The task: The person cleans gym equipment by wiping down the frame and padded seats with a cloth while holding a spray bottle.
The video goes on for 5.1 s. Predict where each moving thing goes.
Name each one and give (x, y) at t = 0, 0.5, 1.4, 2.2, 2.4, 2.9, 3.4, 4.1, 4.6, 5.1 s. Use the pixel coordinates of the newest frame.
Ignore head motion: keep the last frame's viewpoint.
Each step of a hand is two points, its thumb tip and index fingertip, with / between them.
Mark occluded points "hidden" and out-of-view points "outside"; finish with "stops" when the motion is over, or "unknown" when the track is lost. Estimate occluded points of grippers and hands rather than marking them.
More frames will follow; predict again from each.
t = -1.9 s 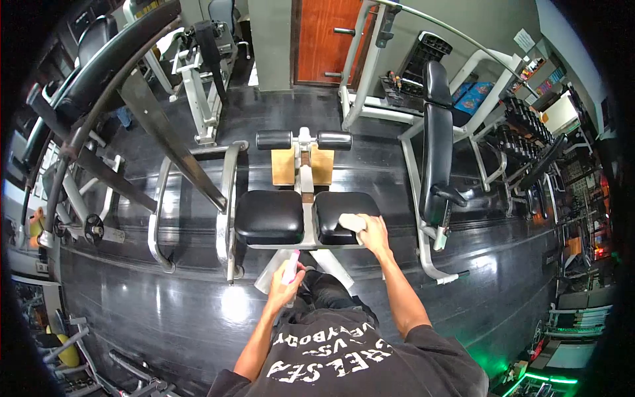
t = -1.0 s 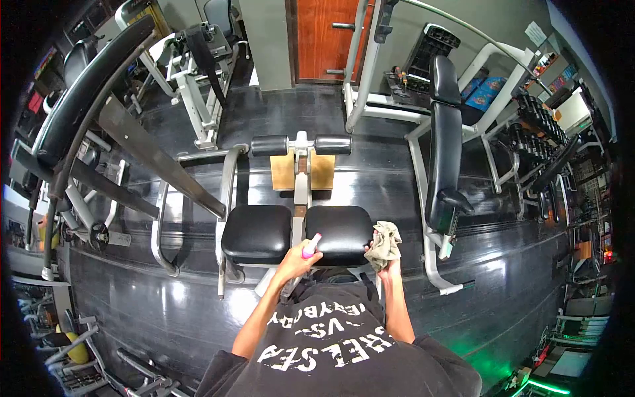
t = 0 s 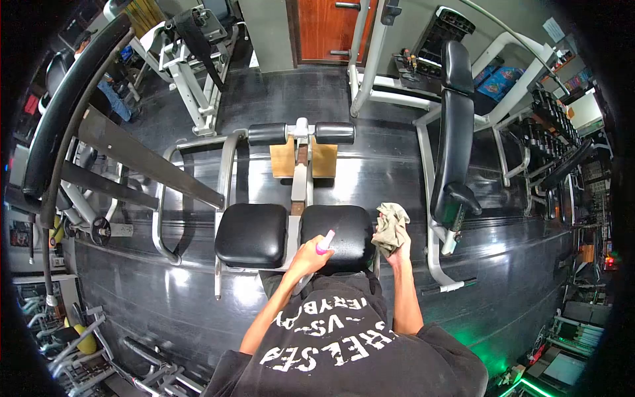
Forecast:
spray bottle with pink and white nozzle: (324, 244) (299, 243) (283, 244) (278, 245) (279, 245) (291, 256) (290, 267) (229, 306) (233, 307) (236, 297)
beige cleaning cloth: (390, 228) (357, 195) (337, 202) (354, 204) (363, 206) (372, 220) (377, 244) (337, 269) (274, 268) (299, 241)
left hand: (331, 249)/(325, 244) (311, 247)/(307, 244) (298, 242)/(294, 240) (294, 243)/(290, 241) (296, 245)/(293, 242) (306, 257)/(305, 251) (304, 273)/(304, 267) (241, 304)/(240, 287) (246, 304)/(246, 292) (249, 292)/(250, 287)
right hand: (400, 220)/(388, 210) (360, 195)/(361, 184) (335, 202)/(340, 203) (348, 200)/(352, 207) (361, 200)/(359, 205) (375, 218)/(376, 214) (378, 249)/(384, 241) (321, 272)/(341, 261) (276, 269)/(278, 260) (306, 231)/(296, 224)

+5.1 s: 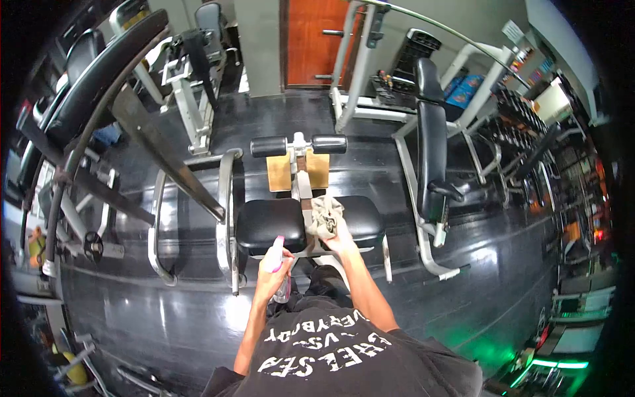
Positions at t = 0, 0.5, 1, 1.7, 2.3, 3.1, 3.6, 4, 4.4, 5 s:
spray bottle with pink and white nozzle: (277, 264) (276, 254) (280, 261) (280, 259) (297, 245) (314, 216) (315, 208) stops
beige cleaning cloth: (324, 216) (311, 198) (317, 211) (334, 245) (412, 235) (374, 188) (360, 195) (362, 193) (359, 192) (334, 194)
left hand: (291, 256)/(290, 253) (284, 242)/(278, 239) (284, 248)/(277, 246) (292, 249)/(289, 244) (310, 240)/(307, 235) (327, 214)/(324, 209) (329, 205)/(324, 200) stops
right hand: (330, 206)/(321, 202) (311, 201)/(308, 195) (310, 224)/(311, 220) (353, 254)/(340, 251) (414, 237)/(414, 226) (375, 184)/(370, 184) (362, 196)/(360, 186) (363, 194)/(368, 189) (358, 191)/(357, 186) (349, 195)/(340, 191)

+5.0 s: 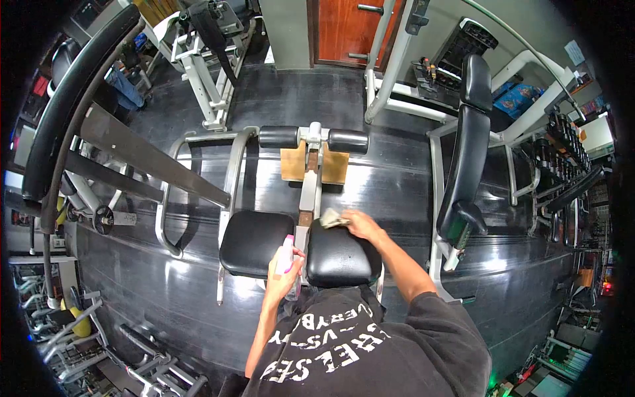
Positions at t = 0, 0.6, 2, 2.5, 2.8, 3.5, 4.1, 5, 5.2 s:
beige cleaning cloth: (332, 218) (313, 225) (311, 231) (382, 221) (362, 227) (349, 222) (319, 217) (307, 221) (305, 250)
right hand: (350, 223)/(341, 216) (323, 226)/(316, 220) (315, 233)/(307, 227) (385, 224)/(384, 216) (357, 220)/(358, 212) (341, 223)/(351, 213) (322, 220)/(321, 208) (313, 226)/(314, 217) (312, 250)/(310, 243)

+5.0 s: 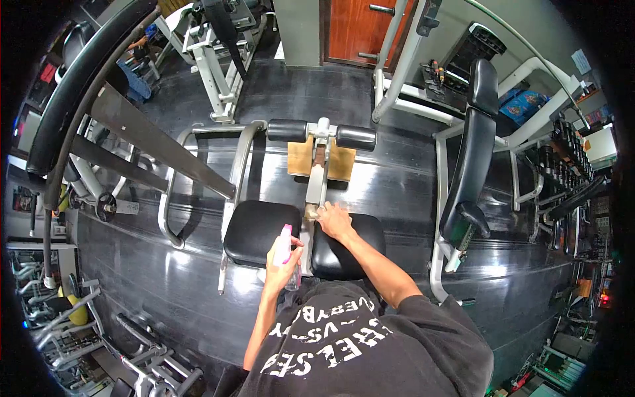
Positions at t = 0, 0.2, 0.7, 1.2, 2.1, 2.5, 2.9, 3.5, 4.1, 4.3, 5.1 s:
spray bottle with pink and white nozzle: (285, 252) (284, 252) (285, 253) (285, 253) (286, 258) (284, 264) (289, 266) (296, 256) (297, 251) (300, 247) (325, 237)
beige cleaning cloth: (314, 212) (311, 240) (309, 223) (326, 205) (321, 214) (325, 216) (323, 215) (337, 209) (356, 203) (349, 214) (362, 220)
left hand: (301, 246)/(297, 240) (299, 246)/(295, 241) (300, 247)/(296, 240) (302, 247)/(299, 241) (301, 252)/(297, 247) (299, 257)/(295, 252) (305, 262)/(301, 256) (312, 255)/(309, 248) (313, 248)/(309, 240) (318, 244)/(314, 236) (339, 233)/(335, 227)
right hand: (320, 217)/(321, 209) (318, 241)/(317, 234) (315, 226)/(317, 221) (326, 213)/(327, 205) (316, 220)/(322, 205) (319, 224)/(324, 208) (322, 219)/(323, 206) (337, 212)/(338, 199) (352, 210)/(354, 197) (353, 219)/(351, 207) (365, 225)/(366, 214)

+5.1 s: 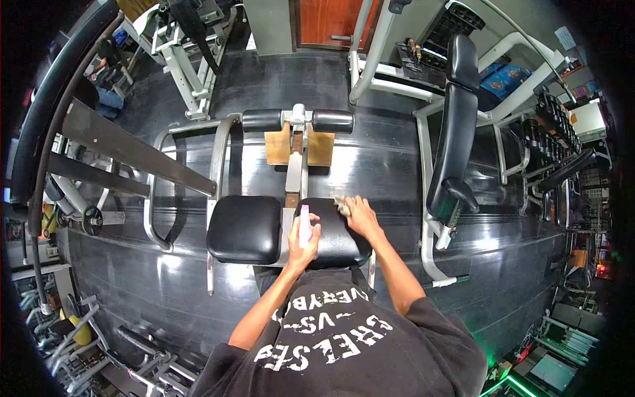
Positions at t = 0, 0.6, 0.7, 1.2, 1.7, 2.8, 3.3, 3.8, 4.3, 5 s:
spray bottle with pink and white nozzle: (305, 227) (313, 224) (309, 223) (304, 227) (265, 247) (262, 251) (267, 252) (273, 247) (264, 247) (263, 243)
beige cleaning cloth: (343, 205) (351, 195) (348, 194) (371, 225) (318, 193) (314, 215) (321, 196) (305, 196) (292, 197) (367, 207)
left hand: (318, 222)/(314, 216) (325, 221)/(320, 214) (322, 220)/(318, 213) (319, 222)/(315, 216) (275, 233)/(269, 229) (271, 238)/(265, 233) (278, 238)/(272, 235) (284, 236)/(279, 232) (274, 236)/(269, 231) (274, 232)/(268, 228)
right hand: (347, 211)/(346, 198) (352, 193)/(353, 183) (351, 197)/(350, 186) (374, 227)/(373, 216) (320, 198)/(320, 186) (333, 219)/(318, 209) (329, 203)/(321, 191) (311, 198)/(303, 189) (293, 198)/(292, 194) (359, 202)/(356, 206)

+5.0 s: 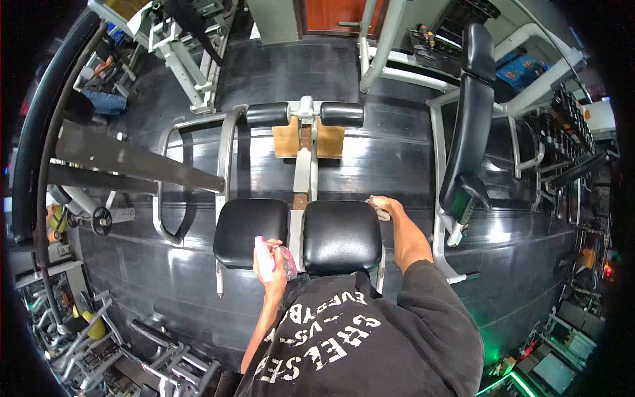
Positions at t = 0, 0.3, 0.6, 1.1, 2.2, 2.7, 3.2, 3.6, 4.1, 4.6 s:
spray bottle with pink and white nozzle: (269, 258) (280, 254) (283, 266) (283, 280) (241, 328) (257, 307) (255, 283) (249, 268) (257, 262) (265, 258)
beige cleaning cloth: (378, 207) (384, 226) (376, 203) (388, 233) (287, 286) (337, 261) (309, 202) (300, 266) (315, 203) (314, 273)
left hand: (280, 246)/(273, 242) (291, 243)/(286, 238) (298, 256)/(294, 251) (296, 272)/(292, 266) (249, 320)/(244, 317) (271, 304)/(267, 299) (269, 275)/(265, 271) (258, 255)/(252, 250) (268, 251)/(264, 247) (275, 249)/(271, 244)
right hand: (370, 203)/(367, 206) (381, 214)/(379, 213) (377, 201)/(375, 195) (384, 234)/(386, 229) (284, 285)/(289, 276) (340, 255)/(337, 245) (319, 205)/(313, 194) (309, 273)/(300, 261) (321, 212)/(316, 197) (324, 280)/(315, 267)

